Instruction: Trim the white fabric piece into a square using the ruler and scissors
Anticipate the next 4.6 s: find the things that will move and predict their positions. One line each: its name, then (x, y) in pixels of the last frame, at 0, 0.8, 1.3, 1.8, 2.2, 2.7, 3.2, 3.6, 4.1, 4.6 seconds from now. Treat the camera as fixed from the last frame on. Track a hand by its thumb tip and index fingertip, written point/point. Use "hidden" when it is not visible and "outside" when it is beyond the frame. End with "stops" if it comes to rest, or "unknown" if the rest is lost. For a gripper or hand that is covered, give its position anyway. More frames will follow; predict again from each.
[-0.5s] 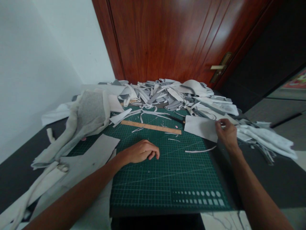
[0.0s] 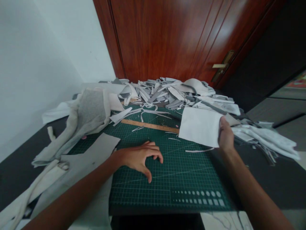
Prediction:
white fabric piece: (200, 127) (194, 144) (189, 158) (175, 154) (170, 157) (161, 155) (163, 156) (164, 156) (161, 157) (158, 172)
left hand: (153, 181)/(160, 165) (145, 185)/(150, 191) (144, 131)/(146, 128) (156, 152)/(167, 148) (160, 149)/(165, 149) (152, 142)/(154, 140) (152, 146)/(155, 142) (154, 146)/(157, 149) (151, 144)/(159, 143) (158, 154)/(154, 157)

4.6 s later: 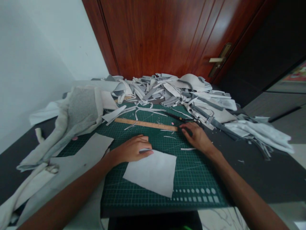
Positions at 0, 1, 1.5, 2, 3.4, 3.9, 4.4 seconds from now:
white fabric piece: (152, 172) (152, 164) (152, 160) stops
wooden ruler: (146, 124) (148, 125) (160, 124) (146, 150) (150, 145) stops
left hand: (153, 153)/(149, 156) (152, 146)/(152, 145) (141, 130)/(144, 131) (141, 151)/(146, 149) (140, 146)/(145, 147) (158, 164)/(156, 149) (163, 171)/(158, 150)
right hand: (183, 129)/(179, 128) (178, 131)/(178, 132) (193, 123)/(196, 132) (177, 143)/(182, 151) (180, 152)/(177, 148) (179, 153)/(178, 148) (174, 129)/(173, 124)

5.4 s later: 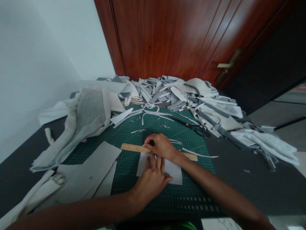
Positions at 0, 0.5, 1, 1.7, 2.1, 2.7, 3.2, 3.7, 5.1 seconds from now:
small pink tailor's chalk: (145, 144) (144, 145) (144, 145) (147, 145) (148, 145) (149, 146) (152, 146) (154, 146) (163, 147)
right hand: (145, 145)/(144, 146) (144, 145)/(143, 146) (145, 145)/(144, 147) (148, 145)/(147, 146) (149, 145)/(148, 146) (151, 144)/(151, 146) (154, 145)/(154, 147) (156, 146)/(156, 148) (166, 146)/(164, 147)

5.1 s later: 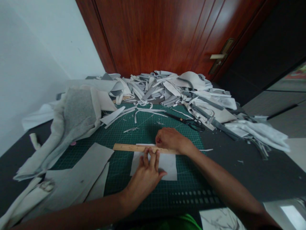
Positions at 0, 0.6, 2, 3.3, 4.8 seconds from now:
small pink tailor's chalk: (156, 144) (161, 144) (171, 145) (168, 134) (167, 131)
left hand: (164, 172)/(158, 153) (163, 172)/(158, 153) (163, 172)/(158, 152) (161, 172)/(157, 153) (161, 166)/(161, 149)
right hand: (159, 143)/(158, 144) (164, 143)/(163, 144) (173, 145)/(173, 143) (170, 132)/(170, 133) (197, 126)/(195, 121)

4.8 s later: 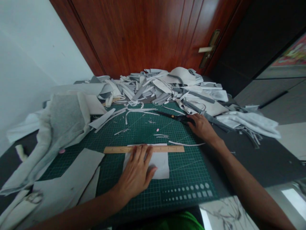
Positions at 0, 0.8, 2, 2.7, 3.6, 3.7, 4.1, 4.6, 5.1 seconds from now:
black scissors: (174, 117) (174, 116) (195, 150) (186, 148) (181, 146) (181, 146) (182, 147) stops
left hand: (154, 166)/(153, 149) (155, 165)/(154, 148) (164, 143)/(162, 147) stops
right hand: (188, 122)/(187, 117) (186, 121)/(187, 117) (214, 156)/(211, 150) (202, 151)/(204, 149) (195, 149)/(200, 147) (196, 149)/(200, 147) (195, 150)/(201, 147) (197, 152)/(204, 150) (197, 151)/(204, 149)

